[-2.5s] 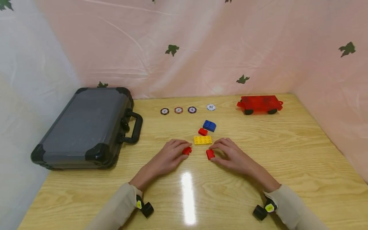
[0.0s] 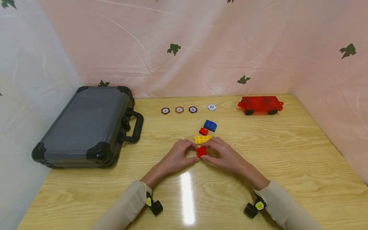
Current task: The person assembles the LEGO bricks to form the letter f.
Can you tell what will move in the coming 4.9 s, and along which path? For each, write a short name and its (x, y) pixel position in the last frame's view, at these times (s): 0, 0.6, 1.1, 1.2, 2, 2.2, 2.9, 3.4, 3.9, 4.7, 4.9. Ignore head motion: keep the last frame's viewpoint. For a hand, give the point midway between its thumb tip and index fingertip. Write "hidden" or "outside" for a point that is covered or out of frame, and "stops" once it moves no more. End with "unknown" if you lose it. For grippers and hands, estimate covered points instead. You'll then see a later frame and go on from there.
right hand: (202, 153) (199, 152) (200, 152) (200, 152) (198, 152) (198, 152) (198, 152) (200, 148) (210, 139) (208, 141) (208, 142)

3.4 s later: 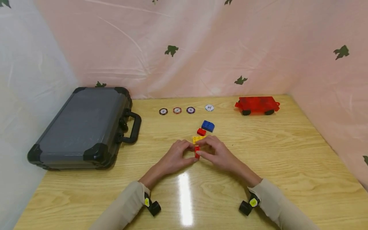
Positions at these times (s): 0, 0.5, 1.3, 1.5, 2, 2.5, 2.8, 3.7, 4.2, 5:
flat yellow LEGO plate: (200, 139) (200, 139) (201, 140) (201, 141) (203, 141) (201, 139) (201, 140) (200, 148) stops
right hand: (198, 149) (208, 139) (206, 141) (206, 142) (208, 142) (207, 141) (207, 143) (206, 149) stops

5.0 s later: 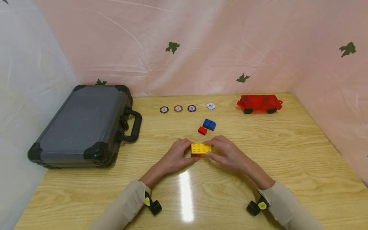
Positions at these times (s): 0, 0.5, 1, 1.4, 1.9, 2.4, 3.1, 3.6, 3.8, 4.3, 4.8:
small red LEGO brick: (202, 130) (202, 130) (202, 130) (202, 130) (203, 131) (203, 131) (203, 132) (207, 133) (208, 134) (206, 141) (202, 145)
right hand: (206, 150) (205, 151) (206, 148) (208, 137) (204, 133) (203, 131) (202, 134) (207, 135) (208, 136) (205, 143) (202, 146)

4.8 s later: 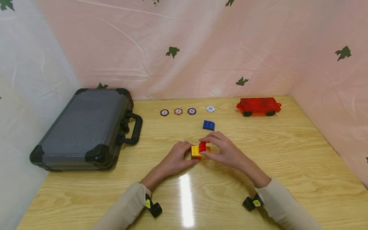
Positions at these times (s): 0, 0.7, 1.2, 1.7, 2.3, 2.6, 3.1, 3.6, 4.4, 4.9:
right hand: (202, 148) (199, 150) (200, 149) (200, 149) (199, 149) (199, 149) (198, 150) (199, 149) (205, 139) (209, 128)

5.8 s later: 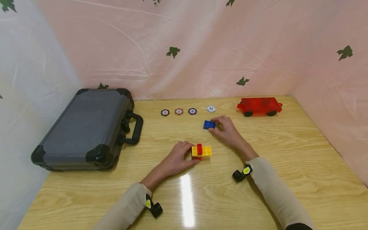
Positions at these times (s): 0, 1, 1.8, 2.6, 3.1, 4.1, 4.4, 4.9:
curved blue LEGO brick: (209, 125) (212, 125) (210, 134) (206, 143) (205, 146) stops
right hand: (211, 125) (213, 125) (212, 134) (209, 144) (208, 146) stops

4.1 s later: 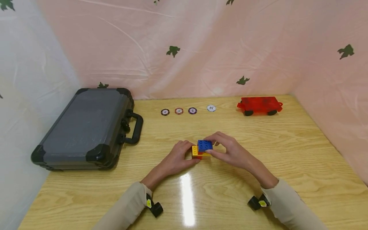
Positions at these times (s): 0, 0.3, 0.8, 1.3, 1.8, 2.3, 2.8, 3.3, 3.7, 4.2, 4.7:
small red LEGO brick: (200, 158) (199, 158) (199, 159) (199, 159) (199, 159) (199, 160) (199, 159) (197, 154) (195, 149) stops
small red LEGO brick: (200, 157) (199, 157) (199, 157) (199, 157) (199, 158) (199, 157) (199, 157) (197, 148) (194, 144) stops
flat yellow LEGO plate: (200, 154) (200, 154) (201, 154) (201, 155) (201, 154) (201, 155) (202, 153) (200, 142) (197, 138) stops
small red LEGO brick: (200, 153) (200, 153) (200, 153) (200, 153) (200, 153) (200, 153) (200, 152) (197, 139) (194, 134) stops
curved blue LEGO brick: (205, 146) (205, 146) (205, 146) (205, 146) (205, 146) (206, 146) (205, 144) (201, 132) (198, 129) stops
left hand: (199, 155) (199, 155) (199, 155) (199, 155) (198, 155) (194, 152) (194, 151) (192, 142) (190, 138) stops
right hand: (206, 147) (206, 148) (206, 147) (210, 147) (210, 152) (210, 152) (211, 150) (207, 142) (203, 138) stops

